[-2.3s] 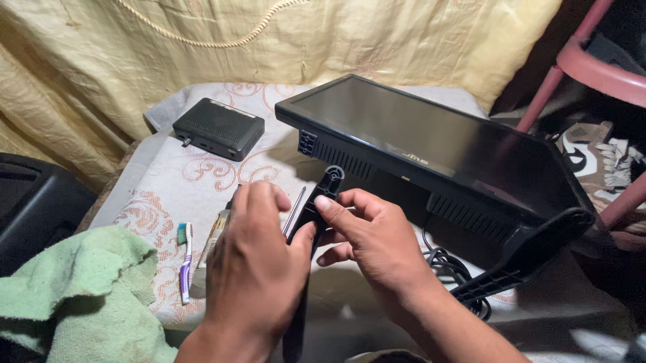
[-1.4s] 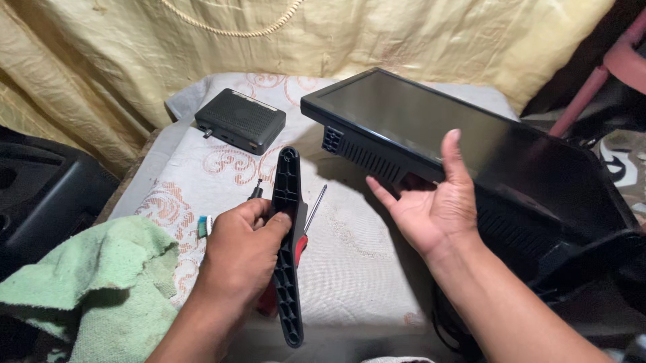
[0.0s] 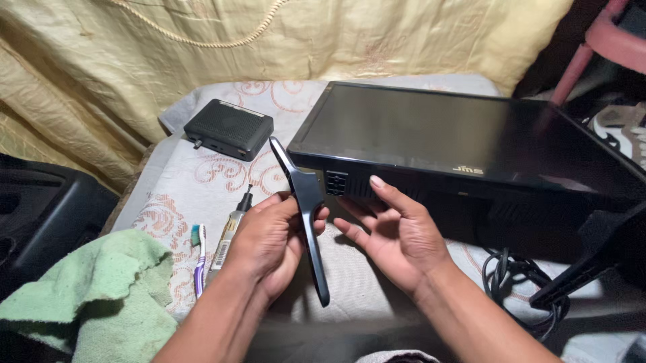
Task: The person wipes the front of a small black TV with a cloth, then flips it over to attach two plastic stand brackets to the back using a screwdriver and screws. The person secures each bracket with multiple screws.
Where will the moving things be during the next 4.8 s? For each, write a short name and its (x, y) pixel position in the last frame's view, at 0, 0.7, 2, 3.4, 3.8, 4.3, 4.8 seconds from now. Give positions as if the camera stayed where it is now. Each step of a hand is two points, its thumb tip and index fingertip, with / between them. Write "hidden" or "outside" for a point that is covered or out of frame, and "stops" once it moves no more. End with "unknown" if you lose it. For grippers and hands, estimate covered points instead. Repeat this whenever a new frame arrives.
small black TV: (469, 156) (470, 161) (465, 159) (507, 139) (494, 140) (490, 142) (474, 145)
black plastic stand bracket: (307, 207) (314, 207) (322, 199) (351, 164) (343, 162) (336, 162) (334, 164)
left hand: (305, 193)/(312, 192) (316, 192)/(323, 183) (315, 188)/(327, 182) (348, 139)/(350, 142) (337, 139)/(345, 137) (296, 158)/(300, 156) (296, 283)/(276, 249)
right hand: (377, 183)/(362, 180) (359, 190)/(339, 192) (333, 203)/(329, 214) (368, 152)/(363, 158) (357, 153)/(351, 164) (354, 154)/(351, 169) (351, 154)/(345, 164)

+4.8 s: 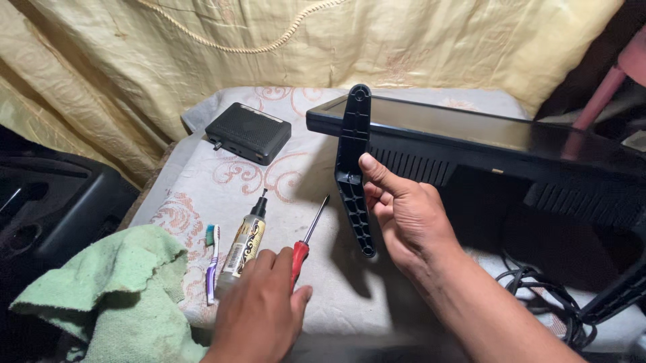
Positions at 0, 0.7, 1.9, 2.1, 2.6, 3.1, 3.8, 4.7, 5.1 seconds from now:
black plastic stand bracket: (351, 171) (353, 164) (354, 168) (354, 168) (353, 169) (352, 174) (349, 178) (354, 161) (355, 152)
red-handled screwdriver: (300, 252) (295, 229) (311, 228) (309, 224) (311, 225) (309, 221) (305, 213) (287, 216) (306, 194)
left hand: (307, 287)/(289, 252) (294, 259)/(301, 235) (309, 254)/(314, 234) (309, 247)/(316, 227) (310, 244)/(311, 228) (297, 230)/(307, 262) (293, 237)/(298, 224) (272, 243)/(276, 222) (298, 219)/(300, 192)
right hand: (369, 162)/(362, 172) (370, 152)/(366, 160) (372, 156)/(365, 167) (371, 158)/(366, 166) (370, 159)/(366, 168) (370, 164)/(363, 171) (366, 171)/(361, 179) (370, 149)/(366, 160) (371, 139)/(369, 146)

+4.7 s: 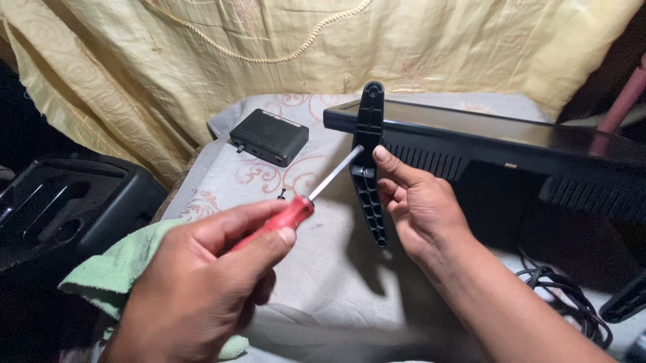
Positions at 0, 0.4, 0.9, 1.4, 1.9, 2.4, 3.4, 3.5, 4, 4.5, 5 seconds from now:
small black TV: (507, 159) (511, 154) (510, 155) (502, 159) (496, 162) (492, 163) (488, 161) (489, 162) (485, 162) stops
black plastic stand bracket: (365, 164) (366, 156) (366, 159) (362, 169) (359, 176) (357, 179) stops
red-handled screwdriver: (298, 210) (313, 189) (316, 187) (314, 188) (309, 193) (311, 195) (307, 193) stops
left hand: (287, 238)/(291, 220) (309, 216)/(313, 192) (314, 214)/(319, 191) (305, 207)/(308, 210) (301, 229)/(295, 201) (291, 213)/(289, 206) (264, 210)/(264, 196) (270, 219)/(278, 214) (298, 228)/(291, 198) (286, 241)/(277, 215) (275, 225)/(263, 190)
right hand: (381, 153)/(378, 163) (381, 143)/(380, 150) (380, 146)/(380, 154) (376, 159)/(376, 169) (372, 168)/(373, 179) (370, 170)/(372, 182) (369, 172)/(369, 180) (371, 172)/(370, 181) (371, 173)/(368, 183) stops

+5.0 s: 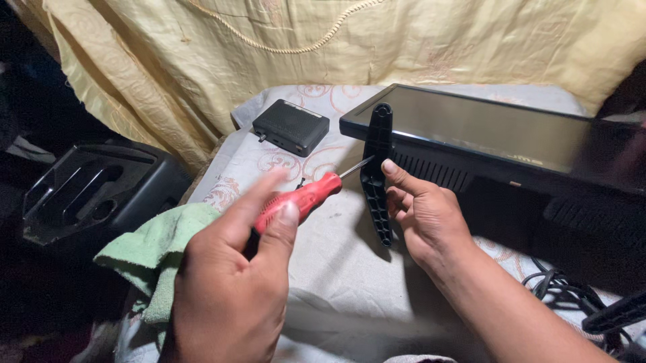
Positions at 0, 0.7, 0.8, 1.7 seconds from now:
left hand: (297, 214)/(286, 178) (294, 211)/(300, 182) (292, 208)/(275, 171) (308, 221)/(282, 186)

